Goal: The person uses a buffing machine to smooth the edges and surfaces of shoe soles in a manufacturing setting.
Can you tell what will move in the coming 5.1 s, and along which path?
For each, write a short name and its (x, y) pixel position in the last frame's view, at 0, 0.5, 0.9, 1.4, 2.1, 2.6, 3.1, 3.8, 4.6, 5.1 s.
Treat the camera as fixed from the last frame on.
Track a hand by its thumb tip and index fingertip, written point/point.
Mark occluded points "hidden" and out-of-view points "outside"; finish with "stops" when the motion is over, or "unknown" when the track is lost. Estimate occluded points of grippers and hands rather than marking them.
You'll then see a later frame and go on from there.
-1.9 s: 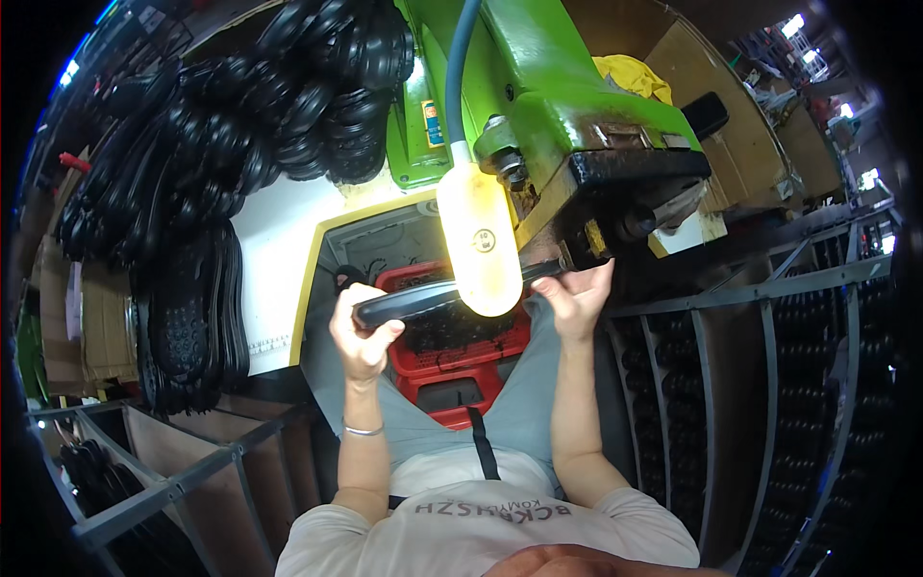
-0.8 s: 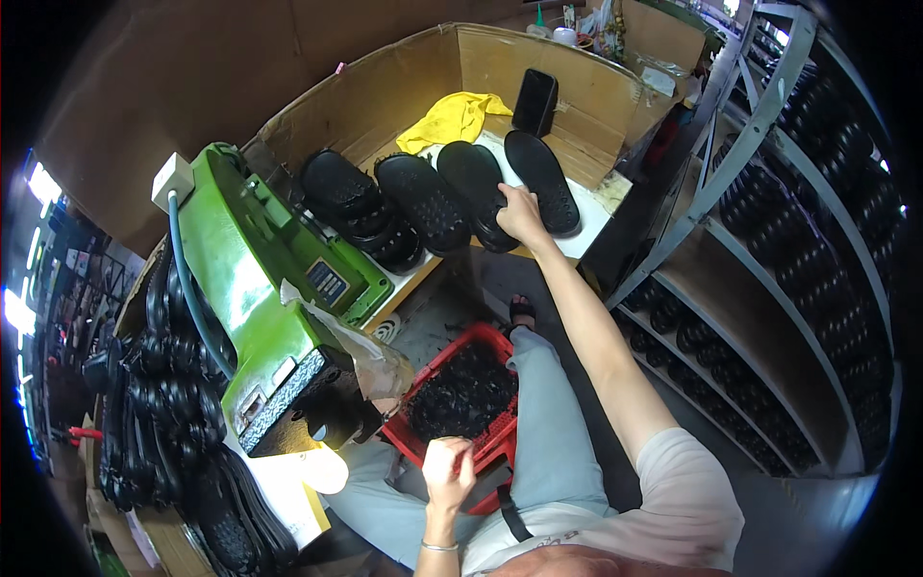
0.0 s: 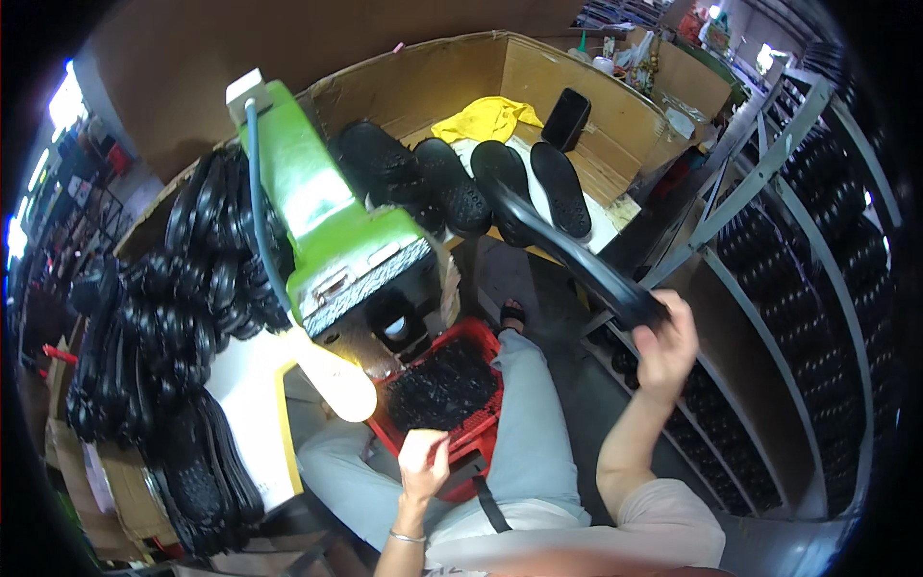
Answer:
black rubber shoe sole: (574, 257) (460, 404) (423, 361) (376, 393) (426, 367) (456, 347) (375, 394) (418, 361) (441, 353) (369, 412)
left hand: (446, 439)/(443, 437) (444, 437)/(413, 414) (417, 391)/(378, 374) (366, 415)/(339, 411) (439, 380)/(405, 368) (411, 398)/(371, 375) (335, 437)/(316, 427) (420, 378)/(399, 368) (389, 394)/(363, 385) (320, 453)/(305, 439)
right hand: (635, 326)/(652, 301) (537, 377)/(523, 341) (476, 346)/(499, 292) (416, 386)/(433, 343) (462, 359)/(462, 333) (510, 319)/(539, 294) (424, 375)/(455, 329) (422, 377)/(443, 330) (495, 334)/(525, 296) (417, 399)/(441, 355)

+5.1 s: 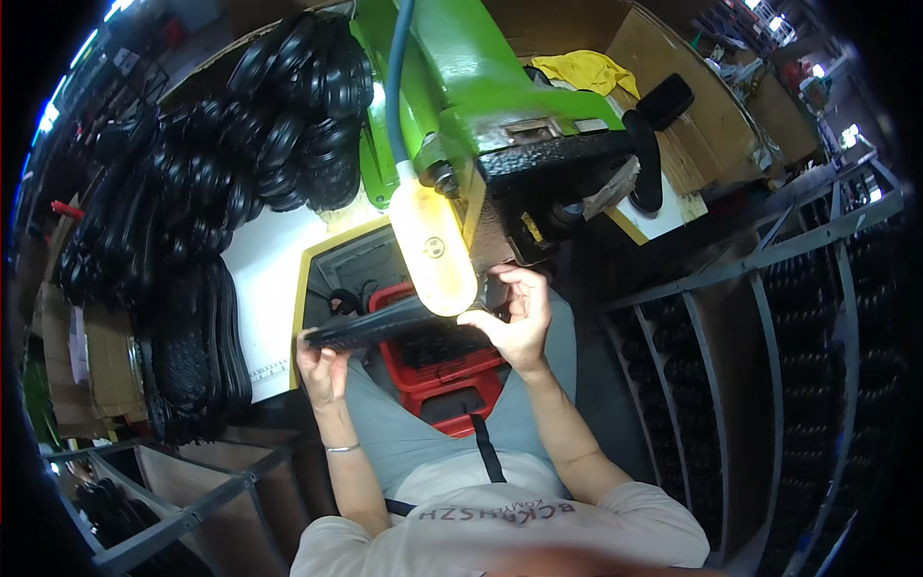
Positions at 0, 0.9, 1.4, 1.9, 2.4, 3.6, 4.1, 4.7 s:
black rubber shoe sole: (404, 317) (675, 192) (650, 154) stops
black rubber shoe sole: hidden (549, 117) (549, 117) (549, 117) (576, 158) (430, 297) (471, 286) (533, 267)
left hand: (331, 351)/(317, 331) (539, 295)/(536, 268) (455, 339)/(454, 334) (442, 331)/(441, 326) (448, 336)/(445, 331) (442, 314)/(415, 299) (481, 306)/(458, 280) (472, 318)/(442, 278)
right hand: (461, 316)/(502, 277) (676, 250)/(700, 245) (625, 194)/(644, 179) (577, 180)/(588, 166) (600, 205)/(610, 193) (497, 291)/(521, 252) (482, 288)/(498, 256) (585, 259)/(624, 234)

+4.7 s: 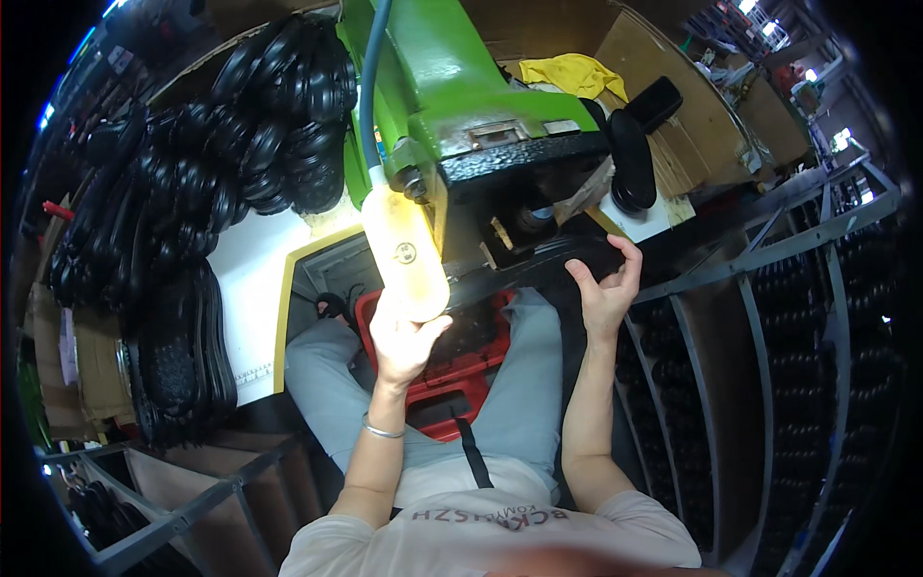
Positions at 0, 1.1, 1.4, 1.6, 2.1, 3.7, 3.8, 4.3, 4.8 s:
black rubber shoe sole: (516, 271) (452, 286) (464, 288) (488, 285) (455, 291) (597, 138) stops
black rubber shoe sole: (544, 117) (544, 117) (544, 117) (544, 117) (544, 117) (544, 117) (544, 117) (568, 164) (649, 156)
left hand: (454, 322)/(424, 282) (445, 294)/(428, 269) (456, 304)/(435, 285) (457, 301)/(434, 281) (374, 315)/(353, 305) (416, 343)/(416, 341) (411, 340)/(411, 338) (419, 348)/(418, 345) (419, 350)/(418, 348)
right hand: (569, 263)/(608, 238) (462, 287)/(485, 263) (476, 302)/(480, 279) (523, 288)/(543, 270) (512, 288)/(565, 251) (474, 301)/(473, 281) (486, 259)/(491, 234) (552, 215)/(562, 198) (645, 194)/(643, 178)

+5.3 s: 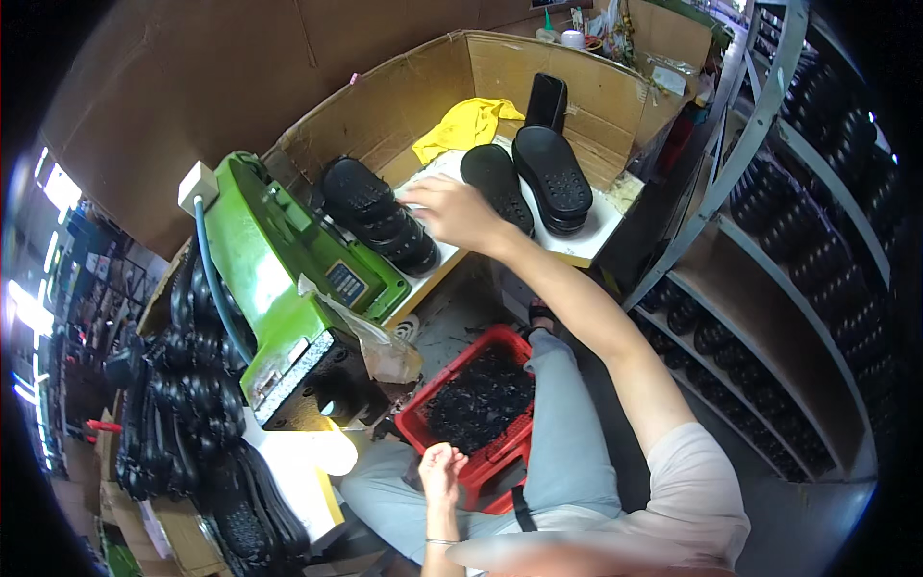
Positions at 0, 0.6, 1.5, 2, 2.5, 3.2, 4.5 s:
black rubber shoe sole: (358, 190) (511, 266) (413, 409) (400, 419) (451, 392) (403, 426) (463, 389)
left hand: (446, 448)/(446, 446) (435, 454)/(430, 453) (423, 430)/(386, 419) (418, 426)/(396, 420) (454, 408)/(424, 398) (379, 463)/(353, 456) (447, 406)/(421, 402)
right hand: (420, 213)/(413, 203) (588, 274)/(582, 262) (464, 380)/(474, 330) (443, 407)/(439, 373) (494, 371)/(492, 344) (473, 374)/(489, 319) (507, 364)/(511, 340)

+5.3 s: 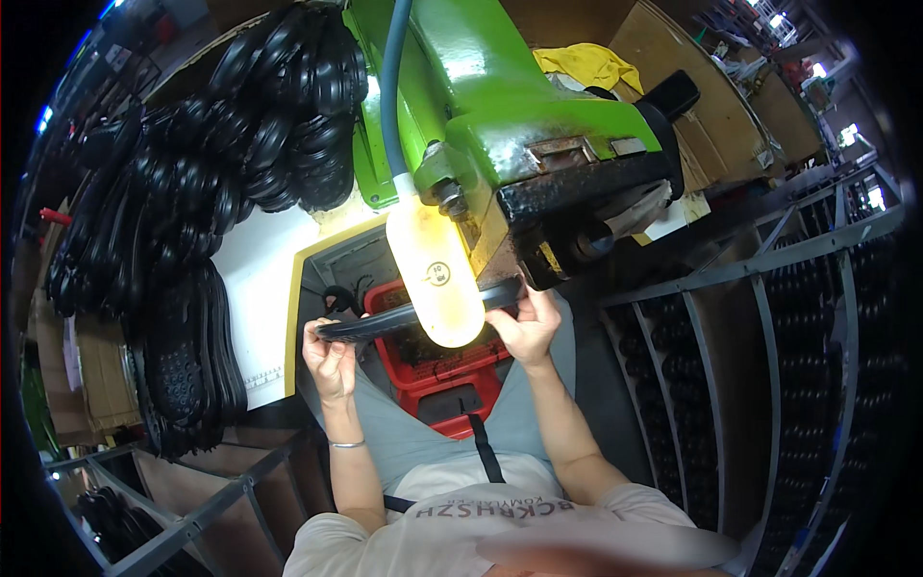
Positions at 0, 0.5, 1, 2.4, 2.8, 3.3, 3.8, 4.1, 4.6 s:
black rubber shoe sole: (415, 313) (500, 297) (478, 290) (615, 130) stops
black rubber shoe sole: hidden hidden hidden (506, 72) (499, 78) (538, 121) (652, 250) (555, 352) (482, 330)
left hand: (342, 343)/(325, 329) (436, 331)/(408, 318) (416, 316)/(386, 303) (423, 337)/(419, 336) (431, 345)/(427, 344) (481, 229)/(508, 225) (504, 212)/(487, 189) (529, 365)/(516, 330) (503, 355)/(468, 323)
right hand: (476, 313)/(514, 261) (561, 300)/(595, 258) (545, 286)/(578, 243) (594, 171)/(605, 150) (507, 115)/(509, 107) (563, 162)/(571, 165) (702, 324)/(710, 329) (618, 345)/(624, 341) (525, 331)/(524, 295)

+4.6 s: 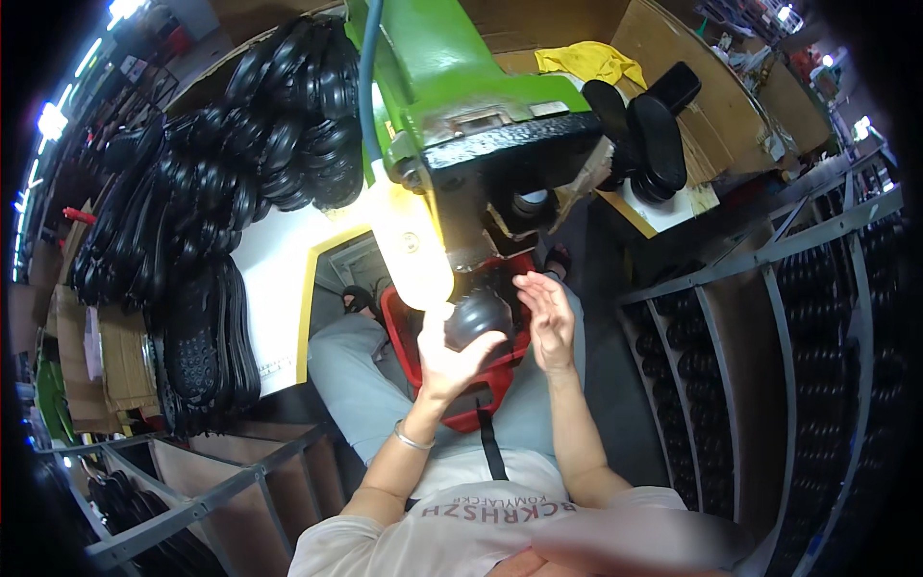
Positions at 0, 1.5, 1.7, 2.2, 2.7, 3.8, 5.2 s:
black rubber shoe sole: (477, 314) (426, 302) (429, 302) (469, 281) (491, 286) (450, 293) (576, 279)
left hand: (502, 341)/(468, 310) (363, 343)/(343, 314) (385, 344)/(368, 317) (465, 299)/(450, 279) (483, 298)/(462, 279) (425, 332)/(403, 308) (538, 365)/(527, 346)
right hand: (525, 320)/(527, 286) (496, 286)/(535, 237) (478, 291)/(518, 246) (476, 288)/(503, 246) (528, 281)/(543, 259) (468, 300)/(493, 260) (578, 316)/(595, 264)

